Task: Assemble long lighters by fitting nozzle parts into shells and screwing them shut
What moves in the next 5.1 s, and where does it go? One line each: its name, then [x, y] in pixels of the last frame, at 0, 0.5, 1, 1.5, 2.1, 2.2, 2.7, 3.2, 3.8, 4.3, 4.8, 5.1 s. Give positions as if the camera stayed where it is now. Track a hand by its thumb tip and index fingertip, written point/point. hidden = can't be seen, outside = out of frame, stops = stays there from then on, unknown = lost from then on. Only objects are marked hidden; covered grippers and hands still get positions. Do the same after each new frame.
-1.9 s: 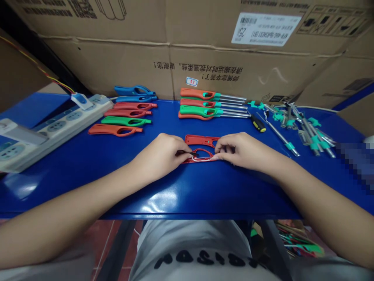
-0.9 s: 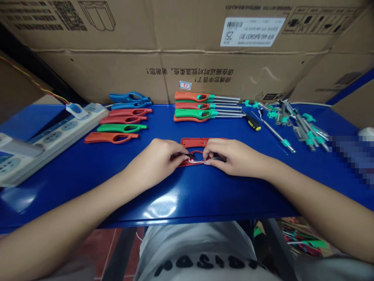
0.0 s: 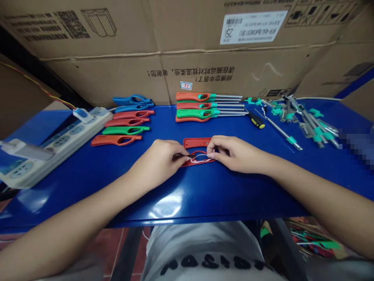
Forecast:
red lighter shell with wired metal nozzle: [198, 161] [198, 160] [198, 160] [198, 161] [199, 161] [200, 162] [202, 162] [205, 161] stops
left hand: [186, 157]/[190, 159] [189, 157]/[193, 159] [186, 157]/[186, 160] [185, 165]/[187, 160] [187, 165]/[194, 155] [190, 165]/[196, 153] [196, 166]/[203, 154] [201, 166]/[202, 161] [196, 171]/[209, 163] stops
right hand: [209, 155]/[209, 157] [212, 166]/[211, 164] [212, 166]/[211, 163] [212, 166]/[210, 163] [215, 175]/[217, 170] [214, 167]/[217, 166] [212, 156]/[215, 159] [220, 160]/[216, 162] [219, 165]/[213, 164] [214, 162]/[213, 162] stops

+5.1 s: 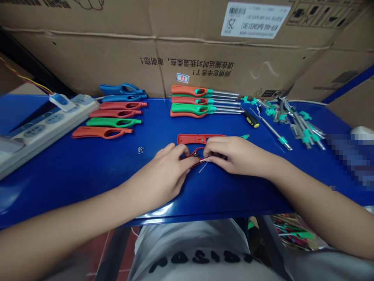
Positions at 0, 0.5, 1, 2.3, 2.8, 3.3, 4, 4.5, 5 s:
red lighter shell with wired metal nozzle: [199, 160] [200, 159] [201, 159] [201, 157] stops
left hand: [189, 167]/[202, 162] [187, 166]/[202, 162] [187, 164]/[201, 161] [180, 165]/[200, 161] [182, 165]/[201, 161] [182, 165]/[201, 160] [185, 166]/[201, 160] [181, 165]/[200, 158] [187, 160]/[198, 154]
right hand: [209, 158]/[208, 161] [211, 158]/[207, 161] [214, 159]/[209, 162] [217, 162]/[214, 163] [218, 162]/[213, 164] [218, 162]/[213, 164] [218, 162]/[214, 163] [257, 109]/[249, 100] [268, 114]/[267, 109]

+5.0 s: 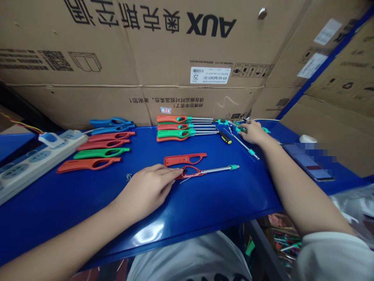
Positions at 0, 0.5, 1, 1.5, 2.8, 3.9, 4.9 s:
red lighter shell with wired metal nozzle: [188, 174] [188, 174] [188, 173] [189, 173] [189, 175] [182, 179] [186, 177]
green plastic trigger: hidden [242, 127] [210, 149] [211, 150] [196, 159] [185, 174] [189, 176]
left hand: [174, 180]/[184, 173] [175, 180]/[182, 172] [177, 180]/[185, 171] [178, 180]/[186, 171] [178, 182]/[185, 175] [178, 184]/[182, 176] [176, 187]/[188, 175]
right hand: [239, 132]/[238, 128] [240, 128]/[241, 128] [214, 152]/[214, 151] [213, 151]/[208, 149] [202, 162]/[203, 162] [193, 176]/[194, 178] [192, 173]/[195, 175]

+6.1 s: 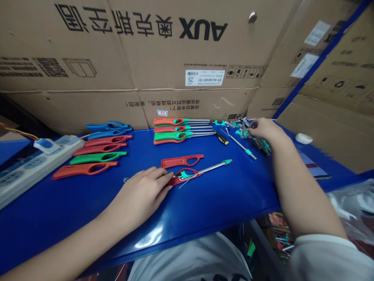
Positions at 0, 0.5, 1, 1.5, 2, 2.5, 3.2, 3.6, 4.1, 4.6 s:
clear lighter gas tank: hidden hidden hidden [200, 131] [167, 164] [167, 164] [168, 173] stops
left hand: [172, 184]/[174, 177] [172, 181]/[175, 176] [171, 181]/[176, 176] [177, 175]/[180, 162] [174, 167]/[176, 168] [174, 164]/[169, 171] [180, 175]/[173, 175] [181, 175]/[175, 175] [181, 175]/[179, 173] [180, 174]/[179, 171]
right hand: [249, 132]/[249, 130] [242, 135]/[243, 133] [237, 135]/[242, 131] [203, 138]/[207, 138] [186, 183]/[184, 177] [182, 173]/[186, 175] [187, 176]/[184, 175] [187, 177]/[184, 176] [186, 175]/[183, 174] [185, 168]/[187, 170]

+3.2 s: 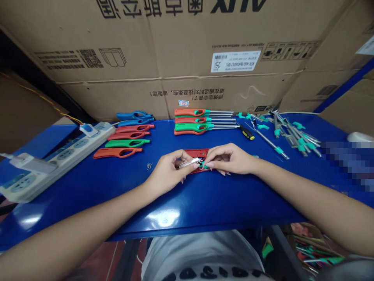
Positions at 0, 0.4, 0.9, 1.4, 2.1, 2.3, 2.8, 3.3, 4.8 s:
left hand: [200, 166]/[193, 166] [201, 166]/[195, 165] [201, 166]/[199, 164] [201, 165]/[199, 162] [201, 167]/[198, 164] [202, 166]/[198, 164] [202, 168]/[198, 165] [202, 166]/[199, 164] [202, 165]/[201, 163]
right hand: [208, 168]/[205, 167] [208, 169]/[204, 167] [207, 166]/[203, 165] [207, 160]/[208, 162] [205, 161]/[207, 163] [205, 161]/[207, 163] [204, 162]/[206, 163] [205, 159]/[206, 160] [202, 159]/[207, 159]

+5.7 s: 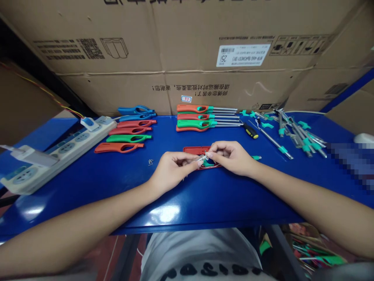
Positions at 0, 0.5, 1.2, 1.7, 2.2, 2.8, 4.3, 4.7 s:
clear lighter gas tank: [196, 160] [196, 159] [196, 159] [190, 160] [189, 166] [189, 166] [193, 165] [191, 164]
left hand: [204, 162]/[203, 161] [204, 160]/[202, 158] [204, 161]/[203, 159] [198, 163]/[196, 159] [193, 169]/[194, 165] [195, 168]/[197, 166] [195, 166]/[194, 165] [195, 166]/[195, 161]
right hand: [205, 157]/[210, 158] [204, 152]/[209, 156] [202, 154]/[209, 157] [212, 141]/[211, 148] [210, 144]/[212, 150] [212, 170]/[200, 167] [218, 152]/[213, 153] [220, 149]/[220, 149]

